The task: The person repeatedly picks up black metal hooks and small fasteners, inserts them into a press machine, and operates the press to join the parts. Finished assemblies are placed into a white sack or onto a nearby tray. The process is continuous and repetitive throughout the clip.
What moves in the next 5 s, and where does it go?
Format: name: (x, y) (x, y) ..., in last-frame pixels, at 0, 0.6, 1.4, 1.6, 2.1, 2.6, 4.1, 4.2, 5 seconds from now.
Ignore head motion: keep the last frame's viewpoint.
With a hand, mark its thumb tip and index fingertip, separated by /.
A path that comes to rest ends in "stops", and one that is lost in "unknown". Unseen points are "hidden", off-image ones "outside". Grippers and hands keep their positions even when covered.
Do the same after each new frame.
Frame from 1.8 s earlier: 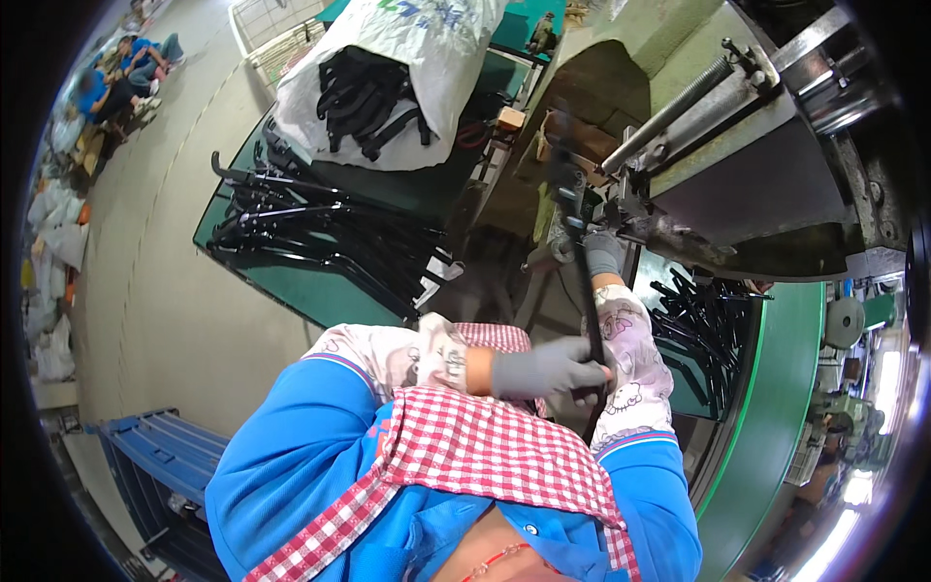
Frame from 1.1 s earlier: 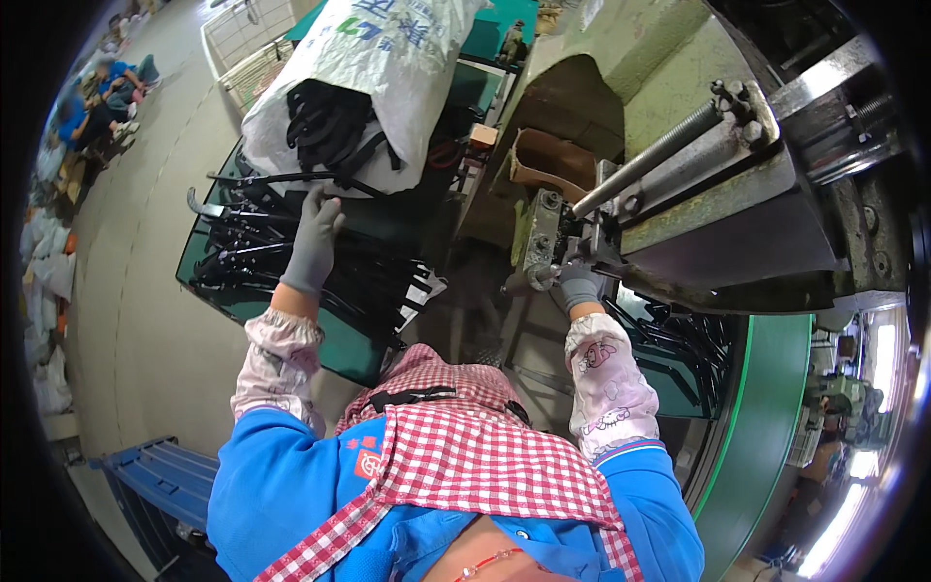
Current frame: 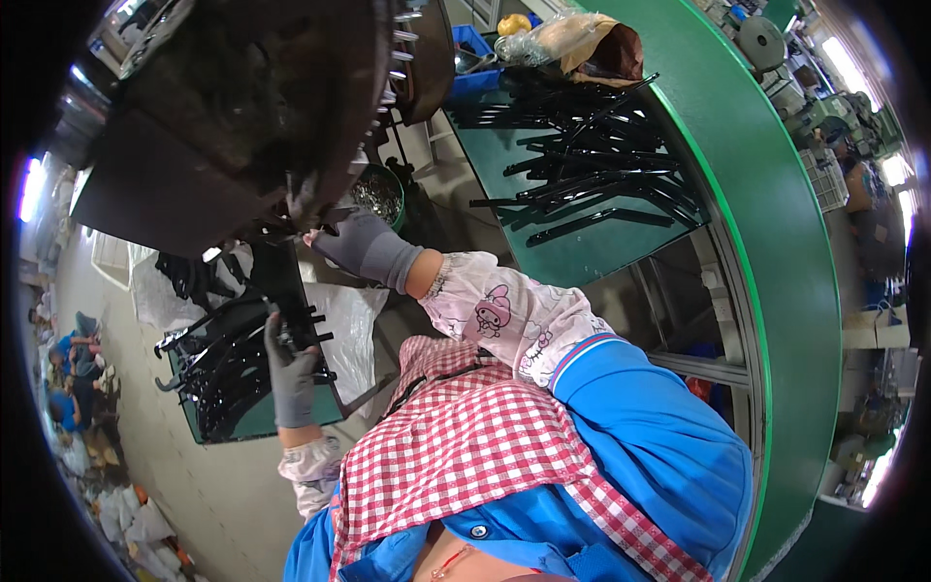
black hook handle: (282, 335) (372, 345) (307, 332) (303, 335) (309, 275) (312, 243) hidden hidden hidden
bent black metal tube: (599, 217) (585, 216) (321, 285) (304, 293) (298, 257) (351, 228) (198, 315) hidden hidden
left hand: (313, 348)/(274, 308) (408, 359)/(352, 319) (322, 354)/(322, 312) (315, 357)/(307, 307) (312, 296)/(307, 255) (312, 264)/(317, 224) (230, 307)/(232, 304) (229, 279)/(226, 260) (221, 297)/(208, 288)
right hand: (314, 249)/(322, 232) (556, 231)/(553, 216) (380, 282)/(370, 250) (368, 294)/(361, 260) (354, 263)/(347, 227) (368, 241)/(386, 225) (407, 193)/(414, 182) (415, 196)/(417, 188) (321, 237)/(352, 232)

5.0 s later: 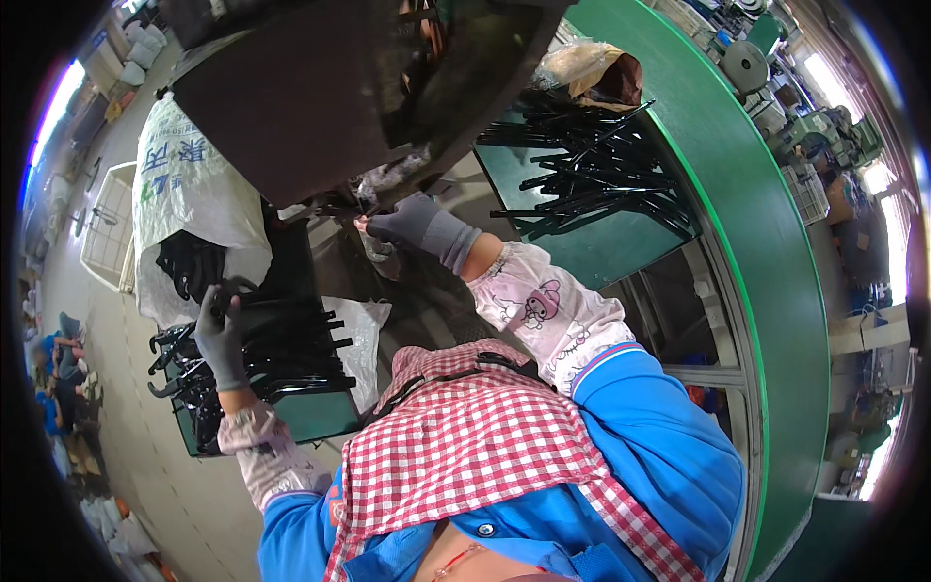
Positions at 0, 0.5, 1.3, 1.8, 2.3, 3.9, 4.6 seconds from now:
black hook handle: (220, 303) (403, 384) (412, 325) (365, 328) (341, 255) (310, 201) hidden
bent black metal tube: hidden (591, 220) (579, 246) (477, 268) (455, 212) (433, 276) hidden
left hand: (236, 294)/(222, 284) (414, 374)/(401, 361) (435, 344)/(416, 307) (377, 346)/(365, 310) (353, 268)/(342, 237) (486, 307)/(497, 306) (218, 261)/(201, 258)
right hand: (362, 232)/(388, 232) (590, 213)/(586, 221) (573, 254)/(559, 232) (456, 293)/(450, 260) (432, 235)/(433, 204) (429, 200)/(434, 188) (440, 213)/(442, 201)

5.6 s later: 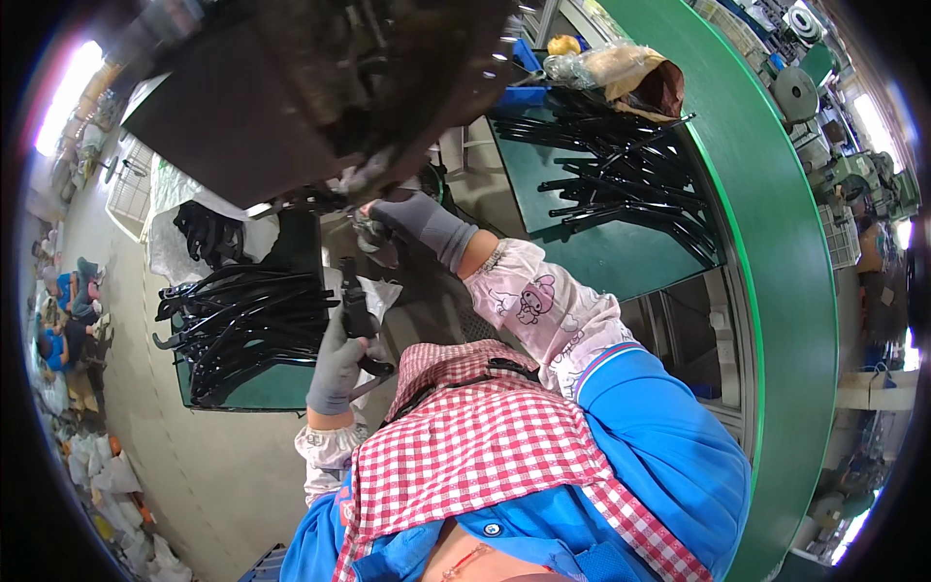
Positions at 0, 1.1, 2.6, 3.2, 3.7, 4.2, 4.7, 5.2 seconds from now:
black hook handle: (356, 313) (517, 327) (327, 315) (324, 224) (343, 215) (334, 192) (343, 155) hidden
bent black metal tube: hidden (624, 231) (457, 281) (467, 205) (480, 222) (452, 289) (440, 255) hidden
left hand: (365, 338)/(364, 302) (524, 352)/(520, 310) (338, 332)/(331, 295) (334, 242)/(328, 211) (346, 236)/(339, 216) (446, 305)/(458, 277) (487, 318)/(501, 314) (253, 294)/(259, 307)
right hand: (363, 210)/(366, 213) (634, 223)/(632, 218) (460, 299)/(473, 273) (462, 218)/(495, 201) (469, 229)/(492, 220) (426, 187)/(430, 175) (441, 185)/(448, 172) (450, 213)/(453, 204)

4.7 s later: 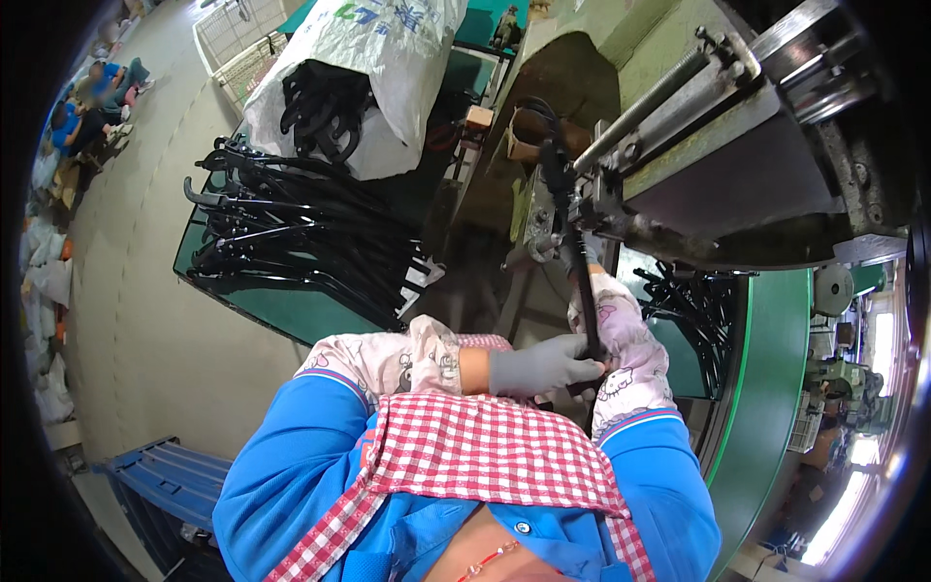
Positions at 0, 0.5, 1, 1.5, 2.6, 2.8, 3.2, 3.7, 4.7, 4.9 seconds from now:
black hook handle: hidden hidden hidden (388, 249) (580, 363) (582, 361) (564, 335) (541, 319) (523, 227) (527, 218)
bent black metal tube: hidden hidden hidden hidden (702, 324) (686, 319) (687, 337) (623, 337) (634, 270) (632, 265)
left hand: (605, 371)/(606, 370) (341, 209)/(339, 226) (352, 149)/(336, 138) (344, 256)/(371, 240) (588, 386)/(579, 357) (589, 382)/(588, 345) (572, 353)/(570, 317) (547, 335)/(544, 302) (524, 246)/(526, 215) (524, 237)/(529, 207)
right hand: (561, 219)/(568, 210) (551, 245)/(554, 239) (557, 232)/(560, 226) (552, 237)/(551, 231) (620, 312)/(618, 299) (632, 307)/(642, 292) (641, 329)/(643, 311) (583, 346)/(597, 328) (580, 264)/(597, 236) (575, 253)/(587, 222)

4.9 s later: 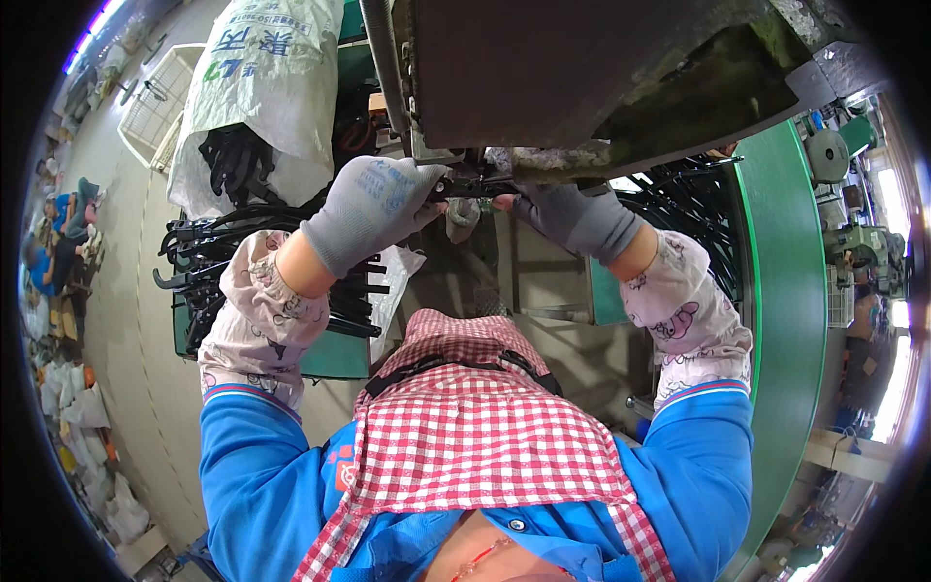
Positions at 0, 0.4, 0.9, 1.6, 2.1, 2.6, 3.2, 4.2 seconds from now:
black hook handle: (433, 186) (427, 167) (415, 140) hidden hidden hidden hidden hidden
bent black metal tube: (556, 194) (557, 267) (532, 279) (277, 241) hidden hidden hidden hidden
black hook handle: hidden hidden hidden hidden hidden hidden (283, 270) (485, 304)
left hand: (438, 206)/(432, 174) (444, 190)/(439, 161) (568, 327)/(577, 334) (280, 234)/(292, 245) (269, 191)/(270, 181) (280, 193)/(281, 183) (296, 265)/(295, 247) (518, 328)/(504, 288)
right hand: (500, 201)/(504, 164) (492, 217)/(503, 225) (493, 163)/(504, 152) (499, 181)/(504, 169) (497, 195)/(503, 184) (487, 187)/(493, 186) (527, 171)/(524, 164) (602, 276)/(602, 249)

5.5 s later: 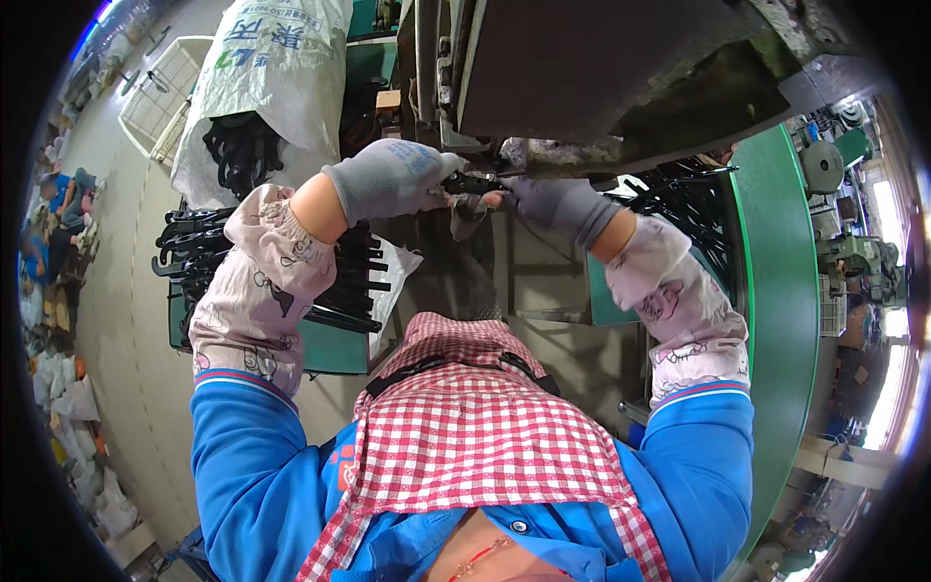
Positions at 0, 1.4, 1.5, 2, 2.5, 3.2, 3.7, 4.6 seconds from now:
black hook handle: (439, 182) (232, 348) (220, 363) (200, 322) hidden hidden hidden hidden
bent black metal tube: (553, 196) (366, 342) (346, 352) (263, 282) hidden hidden hidden hidden
bundle of black hooked tubes: hidden hidden hidden (257, 275) (225, 284) (225, 311) (389, 455) (767, 381)
left hand: (441, 201)/(441, 174) (344, 322)/(350, 308) (302, 336)/(304, 326) (276, 328)/(266, 320) (230, 312)/(246, 291) (253, 339)/(262, 317) (417, 489)/(427, 449) (748, 404)/(747, 408)
right hand: (480, 198)/(493, 191) (415, 351)/(402, 317) (368, 328)/(356, 285) (266, 227)/(287, 199) (229, 273)/(245, 278) (235, 330)/(244, 300) (440, 519)/(412, 469) (773, 412)/(759, 388)

